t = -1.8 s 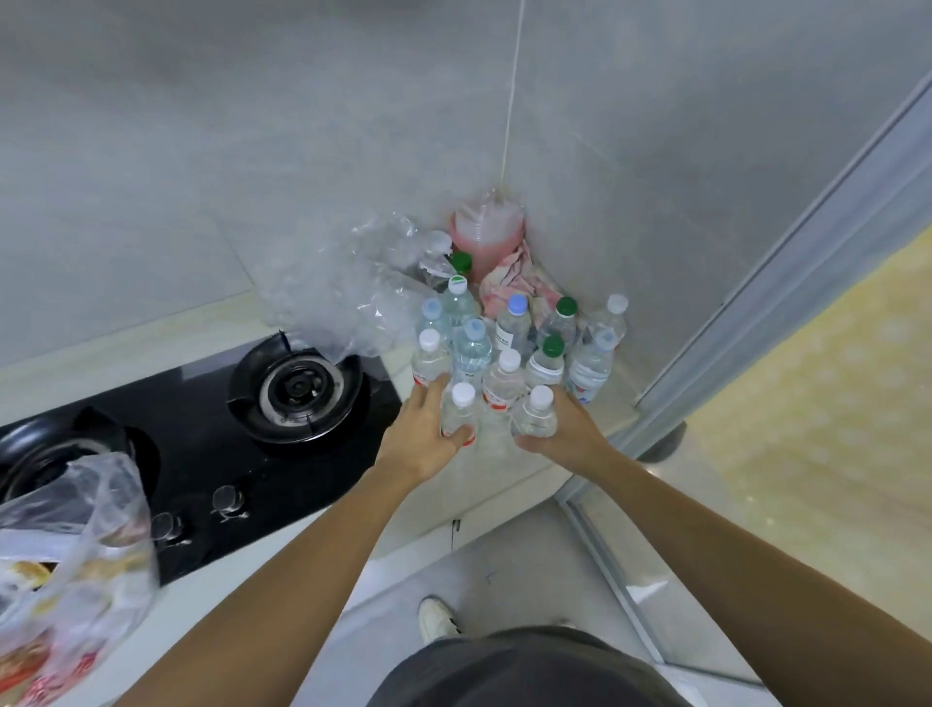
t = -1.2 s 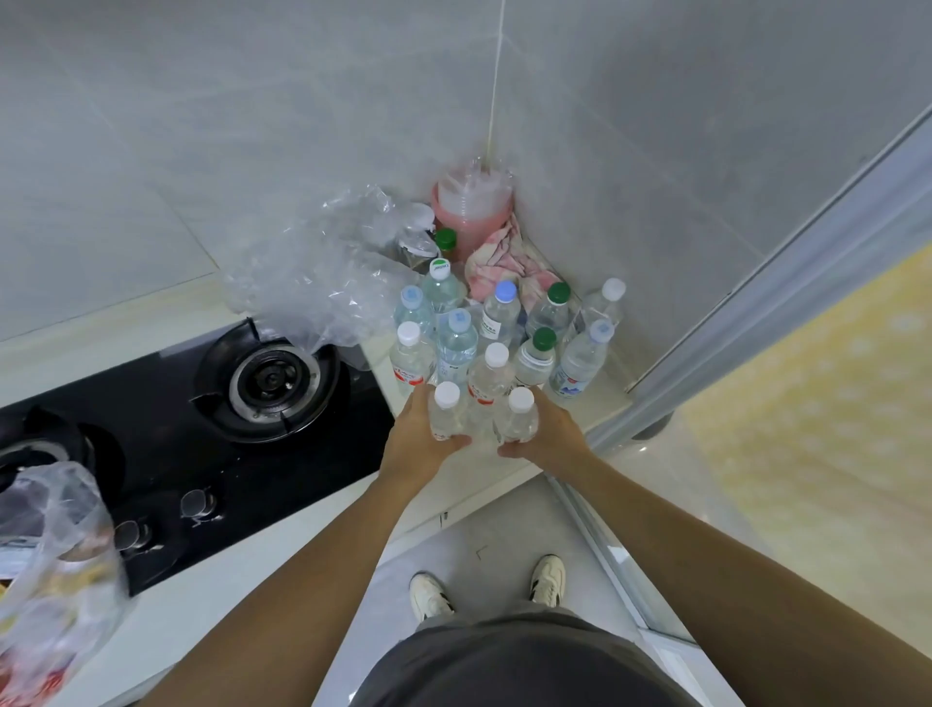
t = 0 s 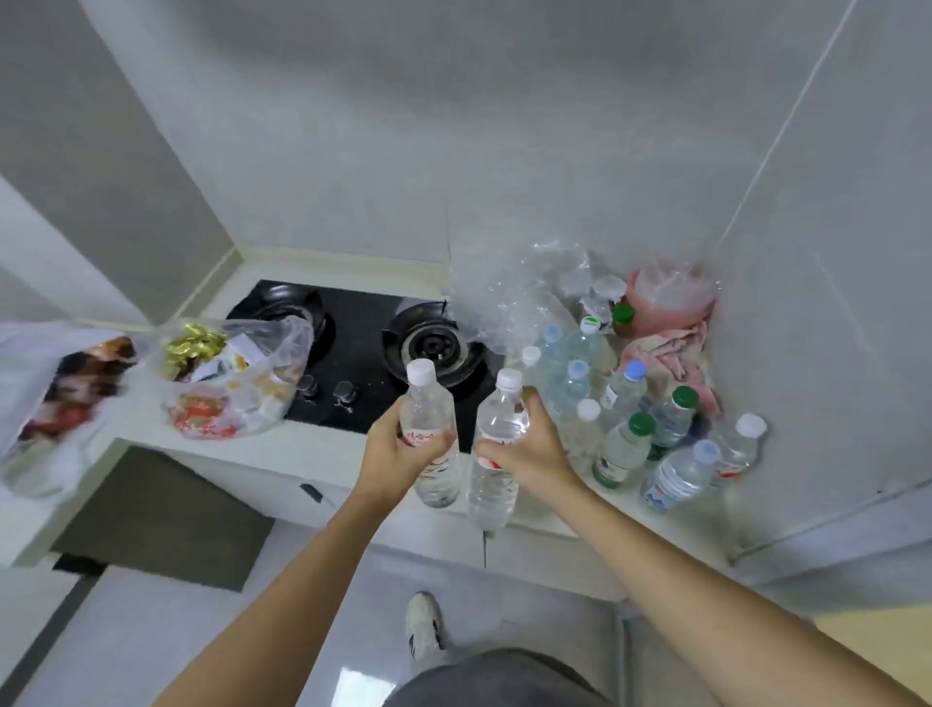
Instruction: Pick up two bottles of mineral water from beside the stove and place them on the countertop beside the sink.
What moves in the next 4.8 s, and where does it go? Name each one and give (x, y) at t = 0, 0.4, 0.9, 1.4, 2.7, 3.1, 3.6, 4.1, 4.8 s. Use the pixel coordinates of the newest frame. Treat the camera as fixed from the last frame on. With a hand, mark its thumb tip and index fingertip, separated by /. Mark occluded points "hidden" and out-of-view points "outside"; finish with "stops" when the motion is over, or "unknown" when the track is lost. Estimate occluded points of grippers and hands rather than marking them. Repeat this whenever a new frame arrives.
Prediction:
red-label water bottle with white cap: (430, 437) (217, 529) outside hidden hidden hidden hidden hidden hidden
red-label water bottle with white cap: (498, 452) (319, 496) outside outside hidden hidden hidden hidden hidden
left hand: (451, 438)/(440, 417) (229, 492)/(219, 474) outside unknown
right hand: (485, 450)/(500, 405) (282, 496)/(286, 450) outside unknown

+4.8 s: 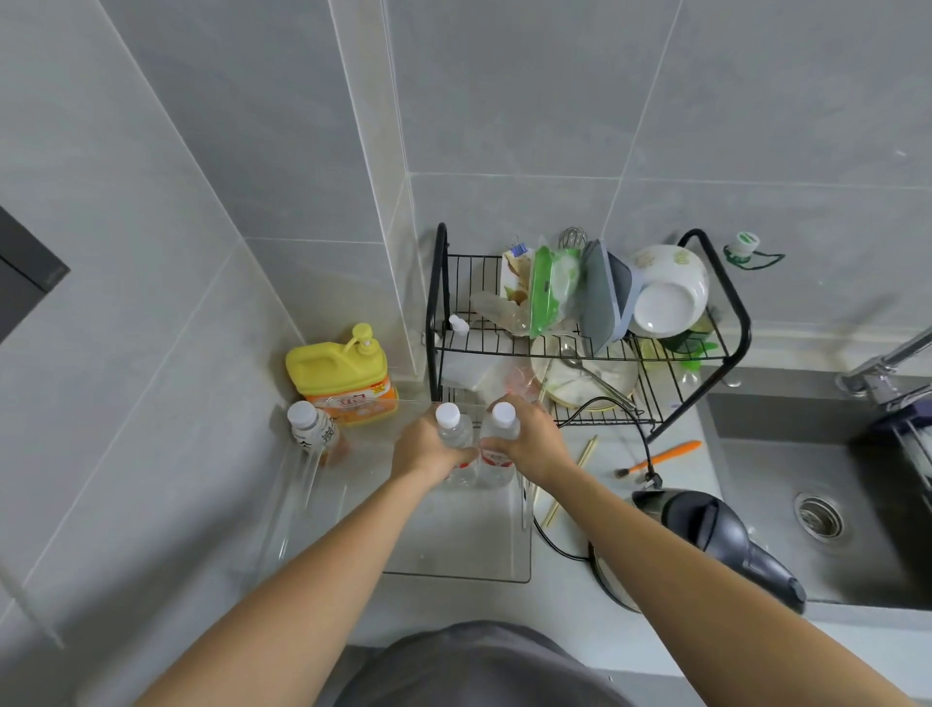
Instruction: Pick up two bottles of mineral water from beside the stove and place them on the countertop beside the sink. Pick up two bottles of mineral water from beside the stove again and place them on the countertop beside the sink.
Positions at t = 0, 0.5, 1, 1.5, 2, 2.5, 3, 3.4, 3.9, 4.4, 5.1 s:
left hand: (485, 456)/(460, 428) (464, 439)/(466, 397) (458, 436)/(465, 407) (463, 437)/(462, 407) (461, 450)/(442, 417) (488, 473)/(469, 418) (787, 675)/(772, 567) outside unknown
right hand: (478, 445)/(493, 418) (492, 440)/(500, 410) (497, 431)/(505, 402) (493, 432)/(501, 401) (492, 436)/(497, 397) (514, 474)/(538, 422) outside/(880, 662) outside unknown

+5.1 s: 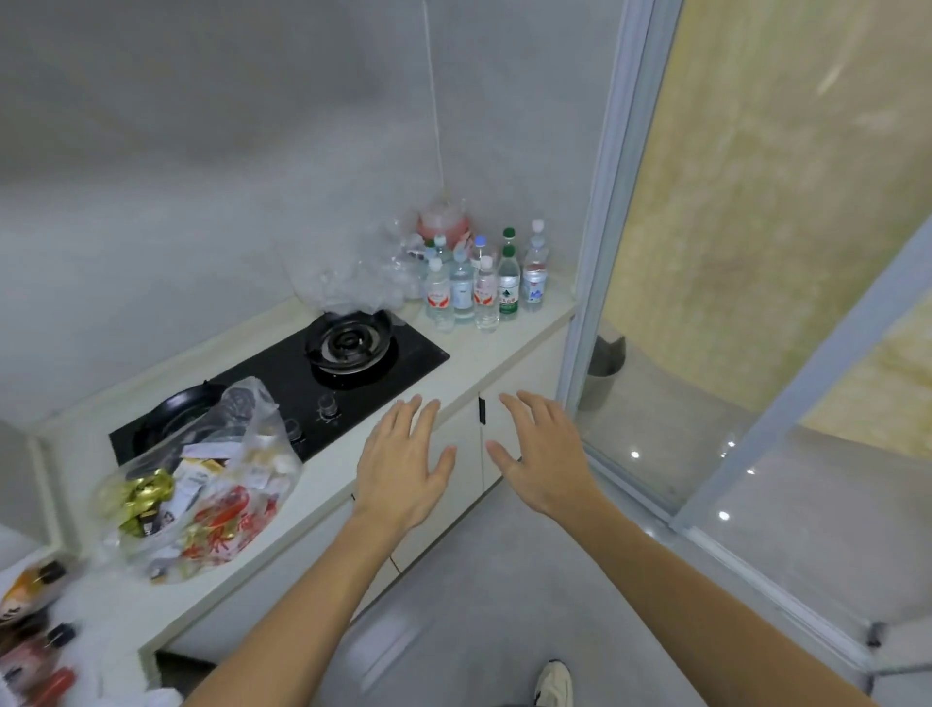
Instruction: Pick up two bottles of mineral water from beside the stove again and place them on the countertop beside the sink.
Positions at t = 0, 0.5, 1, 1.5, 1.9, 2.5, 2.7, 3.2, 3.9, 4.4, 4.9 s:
red-label water bottle with white cap: (438, 294) (438, 294) (438, 294) (438, 290) (451, 299) (456, 310) (453, 307) (412, 314) (213, 665) outside hidden
red-label water bottle with white cap: (486, 293) (486, 293) (486, 293) (485, 293) (489, 303) (485, 305) (486, 303) (436, 274) (236, 541) outside hidden
left hand: (450, 444)/(432, 405) (466, 329)/(449, 307) (449, 277)/(429, 261) (458, 287)/(433, 283) (468, 296)/(452, 290) (474, 308)/(458, 302) (474, 303)/(458, 297) (416, 296)/(406, 297) (155, 623)/(177, 632) unknown
right hand: (491, 437)/(508, 400) (494, 327)/(502, 295) (489, 280)/(504, 259) (476, 292)/(487, 274) (481, 300)/(490, 285) (483, 309)/(482, 284) (479, 301)/(485, 284) (425, 258)/(423, 247) (152, 571)/(130, 551) unknown

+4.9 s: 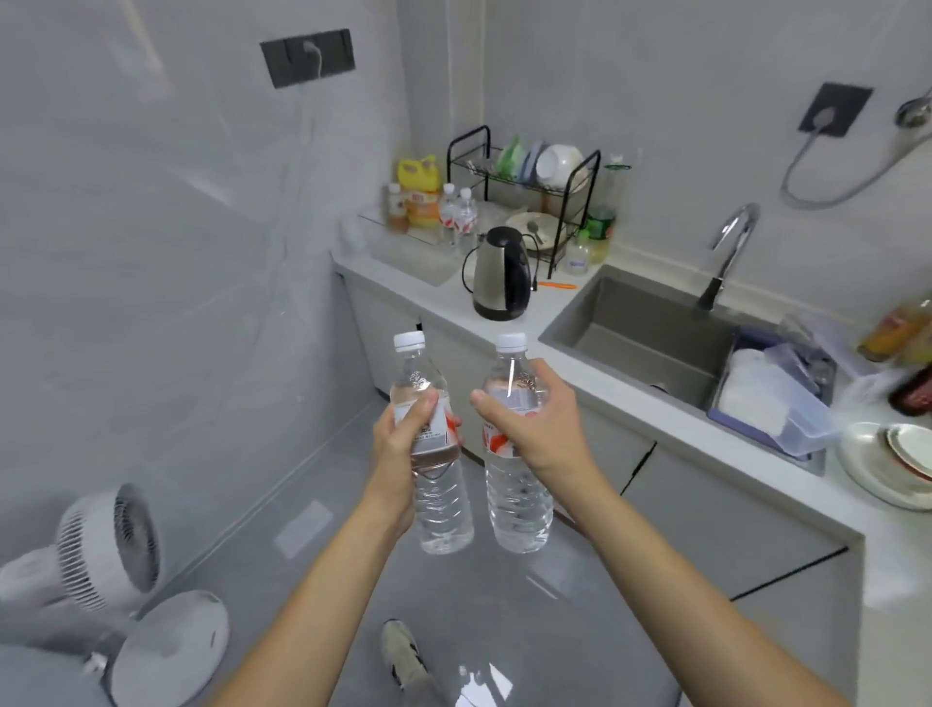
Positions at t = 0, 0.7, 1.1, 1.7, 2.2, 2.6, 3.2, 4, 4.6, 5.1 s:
red-label water bottle with white cap: (431, 445) (323, 250) (347, 181) (384, 159) (401, 186) (406, 193) (406, 192) (411, 187) stops
red-label water bottle with white cap: (515, 445) (378, 247) (391, 177) (416, 165) (420, 181) (418, 190) (418, 200) (426, 190) stops
left hand: (437, 389)/(446, 412) (330, 221)/(337, 235) (353, 158)/(355, 171) (394, 147)/(398, 145) (412, 186)/(408, 185) (416, 196)/(410, 193) (412, 195)/(413, 185) (422, 184)/(417, 179) (415, 187)/(420, 181) (417, 184)/(417, 174)
right hand: (477, 401)/(499, 382) (357, 223)/(371, 215) (377, 164)/(390, 151) (409, 157)/(425, 153) (410, 179)/(424, 172) (411, 199)/(419, 183) (418, 194)/(427, 191) (431, 183)/(435, 177) stops

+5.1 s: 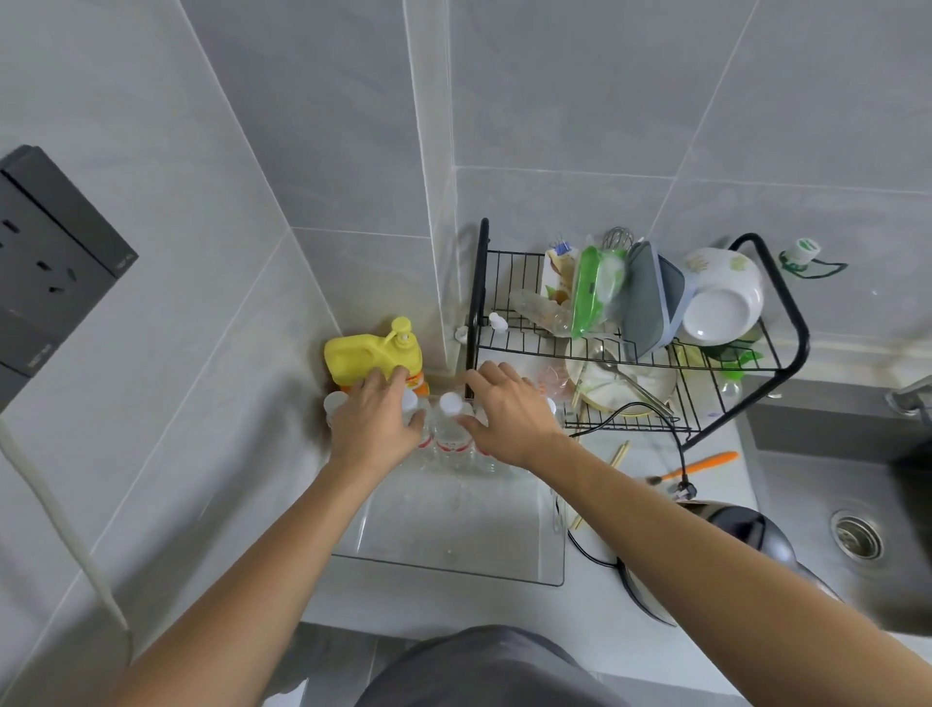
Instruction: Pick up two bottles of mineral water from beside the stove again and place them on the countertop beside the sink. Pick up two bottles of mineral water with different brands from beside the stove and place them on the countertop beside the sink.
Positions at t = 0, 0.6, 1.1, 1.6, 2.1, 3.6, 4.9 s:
left hand: (421, 418)/(404, 387) (530, 456)/(511, 407) (757, 528)/(753, 457) outside unknown
right hand: (459, 418)/(467, 384) (547, 460)/(555, 415) (814, 557)/(850, 500) outside unknown

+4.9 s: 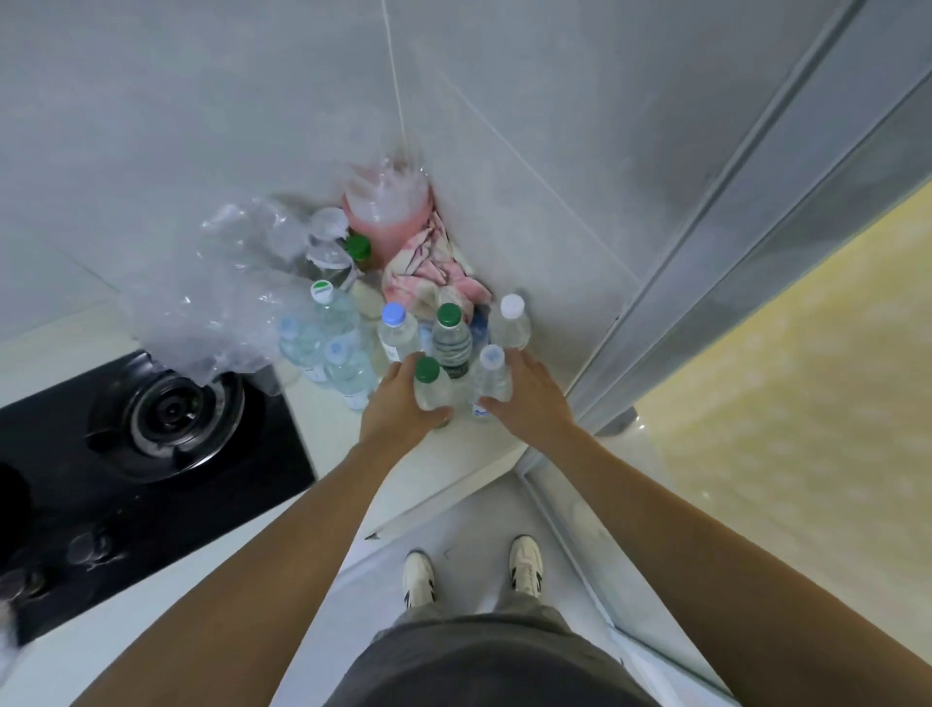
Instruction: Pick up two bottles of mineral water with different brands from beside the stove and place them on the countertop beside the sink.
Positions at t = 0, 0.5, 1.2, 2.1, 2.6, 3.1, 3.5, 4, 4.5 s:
green-label water bottle with green cap: (433, 391) (429, 393) (362, 386) outside hidden hidden hidden hidden hidden
water bottle with blue mountain label and pale blue cap: (491, 380) (491, 386) (442, 355) outside hidden hidden hidden hidden hidden
left hand: (455, 413)/(433, 366) (453, 411)/(429, 381) (377, 390)/(362, 360) outside unknown
right hand: (479, 404)/(500, 357) (469, 408)/(489, 365) (425, 345)/(428, 315) outside unknown

